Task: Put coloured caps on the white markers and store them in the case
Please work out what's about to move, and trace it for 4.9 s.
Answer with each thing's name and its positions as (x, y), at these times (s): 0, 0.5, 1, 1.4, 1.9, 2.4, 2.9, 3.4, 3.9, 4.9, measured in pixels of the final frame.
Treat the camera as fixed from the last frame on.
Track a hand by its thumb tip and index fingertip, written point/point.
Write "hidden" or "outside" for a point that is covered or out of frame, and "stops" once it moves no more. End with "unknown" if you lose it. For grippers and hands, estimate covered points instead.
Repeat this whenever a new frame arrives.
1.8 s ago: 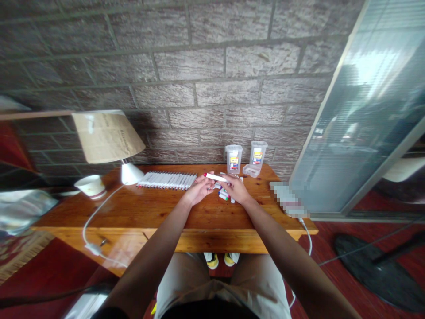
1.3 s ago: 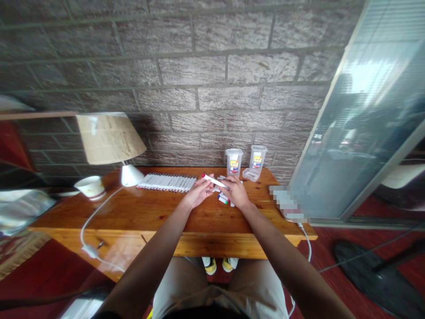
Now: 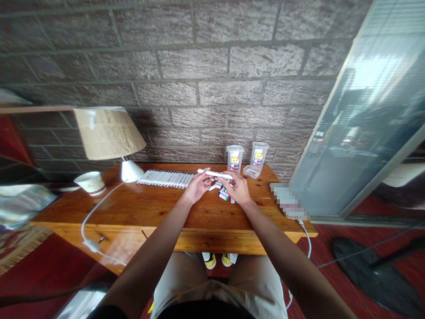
white marker with red cap: (215, 174) (209, 174) (209, 173) (238, 134) (235, 143) (232, 151) (230, 156) (229, 157) (230, 156) (235, 160)
left hand: (207, 173)/(210, 169) (206, 172)/(207, 168) (207, 173)/(210, 171) (209, 173)/(211, 172) (208, 173)/(212, 173) (208, 173)/(209, 172) (208, 173)/(210, 174) (208, 173)/(210, 174) (209, 173)/(210, 175) (194, 174)/(195, 173)
right hand: (222, 179)/(222, 174) (218, 185)/(217, 186) (215, 187)/(214, 185) (231, 144)/(231, 146) (233, 140)/(234, 146) (231, 144)/(234, 149) (232, 147)/(231, 150) (230, 148)/(230, 149) (230, 147)/(230, 148) (239, 170)/(240, 179)

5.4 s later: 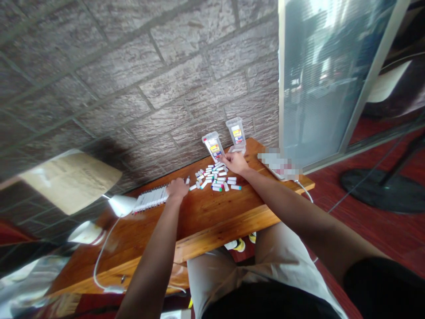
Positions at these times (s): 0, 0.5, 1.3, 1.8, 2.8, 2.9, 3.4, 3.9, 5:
uncapped white marker: (185, 184) (204, 178) (207, 183) stops
left hand: (188, 185)/(184, 186) (203, 174)/(202, 179) (206, 177)/(211, 181) (206, 177)/(209, 181) (207, 176)/(210, 180) (207, 177)/(211, 180) (209, 180)/(209, 180) stops
right hand: (221, 157)/(226, 165) (206, 166)/(208, 172) (204, 175)/(206, 179) (205, 177)/(205, 178) (204, 174)/(207, 179) (204, 174)/(208, 180) (203, 174)/(208, 180) (204, 175)/(206, 180) (207, 180)/(203, 178)

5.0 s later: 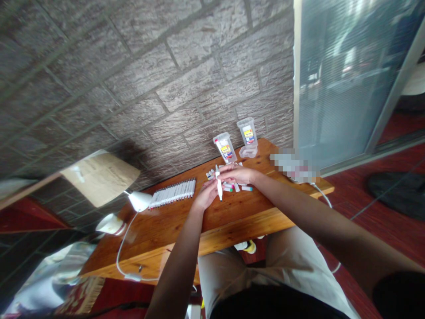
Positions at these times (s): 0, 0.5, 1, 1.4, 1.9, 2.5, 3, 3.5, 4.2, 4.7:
uncapped white marker: (219, 183) (220, 185) (220, 185) (218, 185) (220, 183) (220, 185) (220, 185) (222, 176) (220, 163) (219, 163)
left hand: (220, 180)/(220, 181) (220, 180)/(220, 180) (221, 181)/(221, 180) (220, 181)/(222, 181) (220, 181)/(221, 180) (220, 184)/(221, 181) (220, 185)/(221, 182) (218, 180)/(220, 182) (210, 175)/(211, 182) (217, 179)/(217, 180)
right hand: (219, 179)/(215, 177) (218, 179)/(216, 177) (218, 180)/(215, 177) (220, 181)/(213, 176) (219, 178)/(215, 176) (219, 181)/(212, 178) (220, 182)/(215, 179) (218, 170)/(218, 166) (218, 172)/(224, 175) (218, 173)/(228, 175)

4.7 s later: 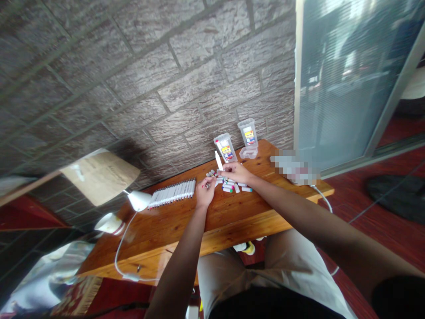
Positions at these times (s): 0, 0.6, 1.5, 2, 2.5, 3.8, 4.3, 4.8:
uncapped white marker: (219, 163) (220, 163) (219, 163) (219, 163) (220, 161) (214, 169) stops
white marker cap with green end: (208, 185) (214, 187) (215, 185) (213, 185) (209, 184) (218, 183) stops
right hand: (218, 173)/(228, 176) (217, 172)/(227, 177) (217, 174)/(226, 177) (217, 174)/(229, 177) (218, 171)/(226, 176) (219, 179)/(215, 177) stops

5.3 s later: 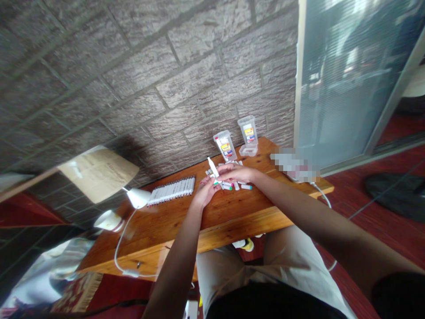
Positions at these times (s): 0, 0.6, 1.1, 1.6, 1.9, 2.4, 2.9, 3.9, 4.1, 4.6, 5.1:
uncapped white marker: (213, 167) (212, 168) (213, 166) (213, 166) (212, 166) (212, 165) (232, 153) (233, 156) (229, 159) (230, 158) (226, 162)
right hand: (218, 180)/(215, 178) (219, 180)/(216, 179) (218, 176)/(215, 175) (218, 177)/(216, 176) (217, 176)/(215, 176) (218, 177)/(216, 176) (221, 160)/(225, 160) (221, 158)/(224, 165) (218, 164)/(220, 169) (220, 161)/(221, 164) (216, 167)/(217, 170)

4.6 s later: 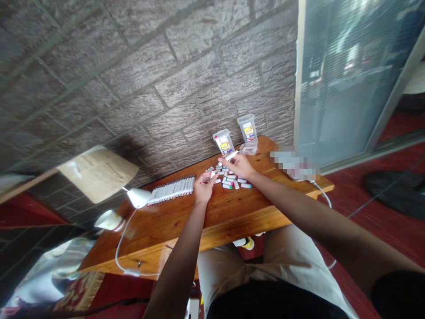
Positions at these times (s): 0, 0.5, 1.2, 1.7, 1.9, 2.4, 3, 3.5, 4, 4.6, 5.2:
right hand: (220, 160)/(220, 163) (216, 166)/(217, 169) (217, 165)/(218, 168) (216, 167)/(216, 168) (217, 165)/(217, 167) (217, 163)/(219, 167) (217, 167)/(217, 169) (219, 161)/(221, 163) (217, 163)/(219, 167) (221, 158)/(223, 161) (216, 166)/(218, 169)

